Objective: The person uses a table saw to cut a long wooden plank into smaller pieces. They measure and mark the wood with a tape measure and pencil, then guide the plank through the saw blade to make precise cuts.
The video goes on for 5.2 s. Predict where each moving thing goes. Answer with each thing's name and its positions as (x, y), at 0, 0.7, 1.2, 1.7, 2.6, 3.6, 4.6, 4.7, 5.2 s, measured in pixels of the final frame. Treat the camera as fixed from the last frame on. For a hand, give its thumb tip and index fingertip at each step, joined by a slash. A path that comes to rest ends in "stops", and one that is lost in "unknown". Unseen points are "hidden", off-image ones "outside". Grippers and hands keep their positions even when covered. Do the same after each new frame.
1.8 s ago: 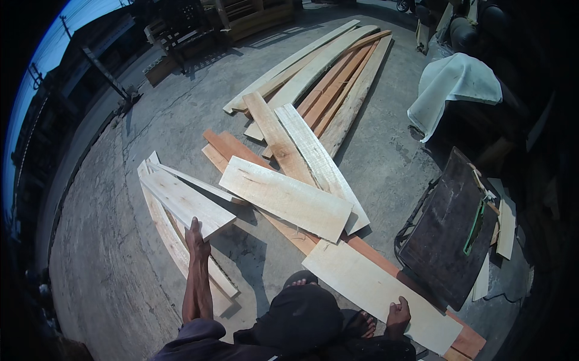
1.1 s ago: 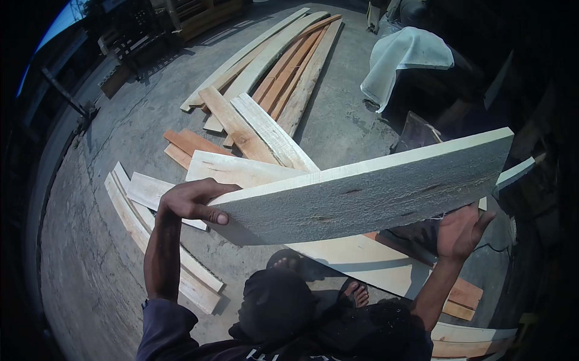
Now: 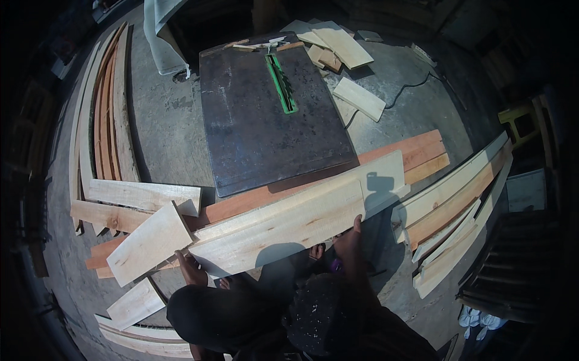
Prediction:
pale notched wooden plank: (282, 233) (293, 253) (297, 253) (288, 253) (338, 246) (319, 250) (321, 238) (322, 238) (277, 244)
long pale rectangular plank: (308, 194) (318, 239) (320, 241) (310, 221) (296, 233) (230, 248) (224, 256) (224, 255) (242, 233)
medium pale wooden board: (150, 243) (144, 262) (150, 257) (121, 264) stops
left hand: (183, 254)/(195, 250) (167, 280)/(180, 264) (177, 274)/(186, 269) (192, 262)/(202, 257) (158, 244)/(173, 236) (162, 256)/(175, 261) (178, 239)/(178, 234) (175, 241)/(176, 236) (126, 259)/(127, 252)
right hand: (360, 215)/(347, 211) (366, 221)/(352, 213) (368, 221)/(355, 216) (373, 218)/(362, 215) (422, 226)/(410, 216) (248, 231)/(262, 230) (405, 203)/(413, 210) (405, 204)/(411, 210) (357, 214)/(360, 209)

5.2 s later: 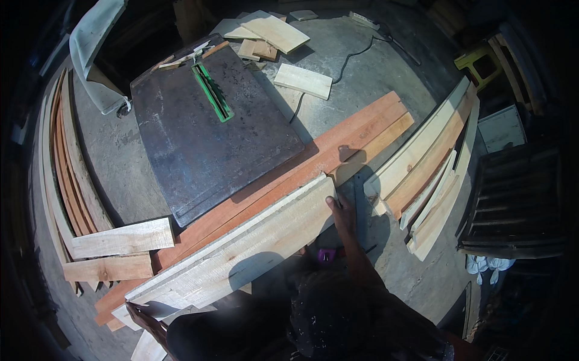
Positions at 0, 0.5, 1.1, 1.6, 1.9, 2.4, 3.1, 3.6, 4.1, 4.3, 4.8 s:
pale notched wooden plank: (258, 250) (256, 249) (254, 249) (255, 250) (256, 247) (252, 257) (252, 252) (248, 252) (255, 254) (270, 250) (269, 249)
long pale rectangular plank: (226, 245) (228, 244) (228, 246) (227, 247) (226, 248) (214, 260) (210, 261) (207, 262) (218, 254) (240, 251) (241, 248)
left hand: (127, 306)/(126, 299) (125, 305)/(127, 299) (131, 311)/(130, 304) (131, 311)/(132, 305) (132, 308)/(132, 304) (137, 308)/(143, 307) (140, 307)/(140, 303) (136, 305)/(145, 305) (138, 308)/(144, 307) (142, 313)/(147, 310) (145, 316)/(150, 311)
right hand: (329, 198)/(331, 192) (322, 200)/(326, 194) (321, 199)/(325, 191) (323, 199)/(325, 192) (324, 199)/(328, 190) (333, 193)/(338, 189) (336, 190)/(343, 188) (335, 190)/(341, 185) (336, 195)/(335, 190) (340, 198)/(340, 192) (334, 193)/(333, 186)

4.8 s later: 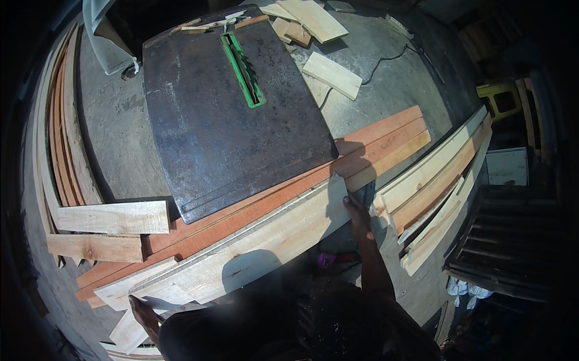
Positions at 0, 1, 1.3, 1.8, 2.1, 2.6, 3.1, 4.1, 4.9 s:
pale notched wooden plank: (270, 245) (272, 247) (276, 247) hidden (77, 285) (130, 261) (140, 243) (143, 248) (142, 249)
long pale rectangular plank: (240, 241) (248, 243) (252, 243) (190, 306) (196, 268) (219, 229) (219, 211) (231, 238) (227, 239)
left hand: (129, 298)/(134, 293) (243, 275)/(234, 242) (242, 285)/(225, 256) (81, 302)/(80, 262) (68, 292)/(69, 264) (115, 268)/(120, 249) (124, 251)/(130, 234) (142, 257)/(150, 245) (142, 256)/(151, 245)
right hand: (345, 199)/(343, 190) (351, 198)/(348, 190) (361, 198)/(361, 184) (359, 213)/(347, 163) (286, 260)/(274, 225) (335, 253)/(338, 243) (341, 276)/(346, 265) (222, 231)/(222, 225) (218, 236)/(215, 227)

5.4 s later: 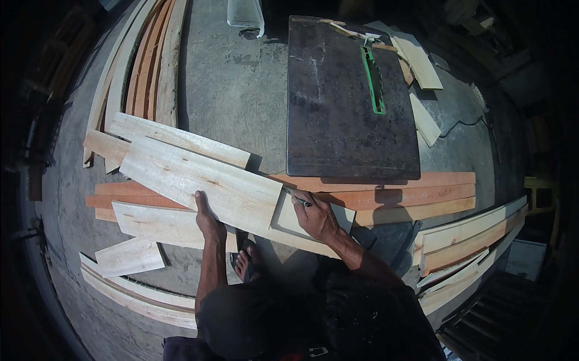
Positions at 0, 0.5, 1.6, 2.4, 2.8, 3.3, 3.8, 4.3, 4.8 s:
pale notched wooden plank: (204, 184) (205, 185) (156, 241) stops
long pale rectangular plank: (286, 215) (302, 214) (243, 195) (287, 210) (307, 214) stops
dark pencil: (300, 200) (348, 209) (372, 220) (419, 256) (440, 273) (389, 249) (381, 249) (381, 250) (378, 221)
try square with red handle: hidden hidden hidden (396, 253) (441, 279) (374, 231) (365, 226) stops
left hand: (197, 192)/(206, 188) (200, 192)/(197, 198) (127, 235)/(121, 241) (306, 195)/(283, 189) (327, 218)/(321, 206) (355, 197)/(350, 189) (353, 199)/(355, 177) (353, 203)/(349, 179) (354, 211)/(351, 178)
right hand: (293, 205)/(294, 195) (346, 218)/(344, 208) (356, 229)/(365, 226) (389, 267)/(394, 266) (428, 277)/(424, 275) (374, 259)/(378, 252) (360, 257)/(365, 258) (362, 257)/(367, 256) (378, 221)/(378, 213)

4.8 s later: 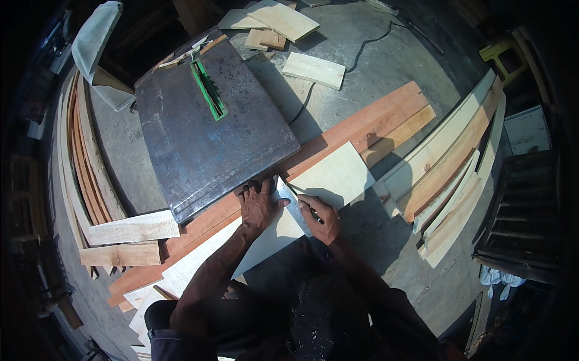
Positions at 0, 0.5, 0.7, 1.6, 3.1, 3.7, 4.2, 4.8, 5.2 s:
dark pencil: (306, 205) (346, 257) (324, 221) hidden (364, 206) (378, 200) (374, 199) (379, 199) (369, 226)
try square with red handle: (297, 211) (300, 214) (299, 212) (361, 218) (385, 250) stops
purple and teal tape measure: (330, 255) (330, 255) (330, 255) (330, 255) (339, 162) (336, 161) (335, 162) (336, 161) (294, 196)
left hand: (288, 203)/(268, 175) (288, 202)/(269, 174) (288, 201)/(268, 173) (330, 236)/(327, 215) (339, 162)/(338, 160) (340, 162)/(336, 164) (339, 164)/(337, 162) (341, 165)/(340, 162) (299, 201)/(299, 195)
right hand: (305, 205)/(302, 197) (338, 251)/(336, 246) (324, 225)/(321, 216) (362, 245)/(365, 243) (396, 199)/(374, 201) (369, 190)/(367, 186) (362, 189)/(361, 187) (369, 187)/(368, 184) (359, 213)/(356, 209)

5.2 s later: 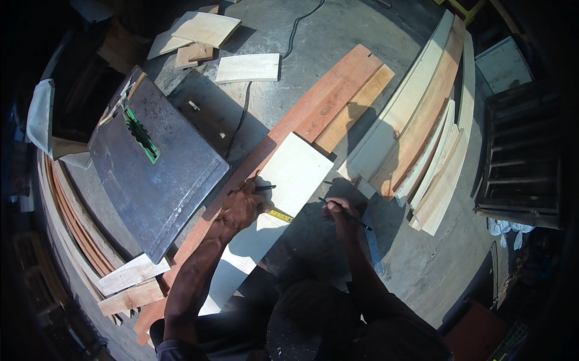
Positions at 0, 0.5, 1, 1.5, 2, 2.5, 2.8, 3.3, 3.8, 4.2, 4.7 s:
dark pencil: (346, 214) (314, 227) (312, 228) (313, 228) (333, 241) (354, 254) (334, 188) (333, 166) stops
try square with red handle: (372, 242) (372, 242) (372, 242) (372, 242) (366, 220) (338, 222) (289, 176) (294, 189) stops
purple and teal tape measure: (256, 206) (259, 205) (259, 205) (259, 205) (300, 243) (311, 241) (317, 240) stops
left hand: (264, 209)/(263, 203) (266, 206)/(262, 203) (265, 206)/(262, 203) (265, 204)/(262, 202) (309, 246)/(306, 231) (316, 236)/(313, 210) (275, 206)/(274, 204) (270, 220)/(263, 223) (270, 221)/(261, 220) (278, 222)/(264, 213) (286, 215)/(292, 187)
right hand: (330, 203)/(327, 199) (296, 221)/(294, 218) (294, 221)/(293, 217) (294, 221)/(294, 216) (362, 225)/(368, 217) (344, 240)/(350, 230) (321, 179)/(328, 168) (317, 156)/(327, 151) (321, 156)/(329, 156) stops

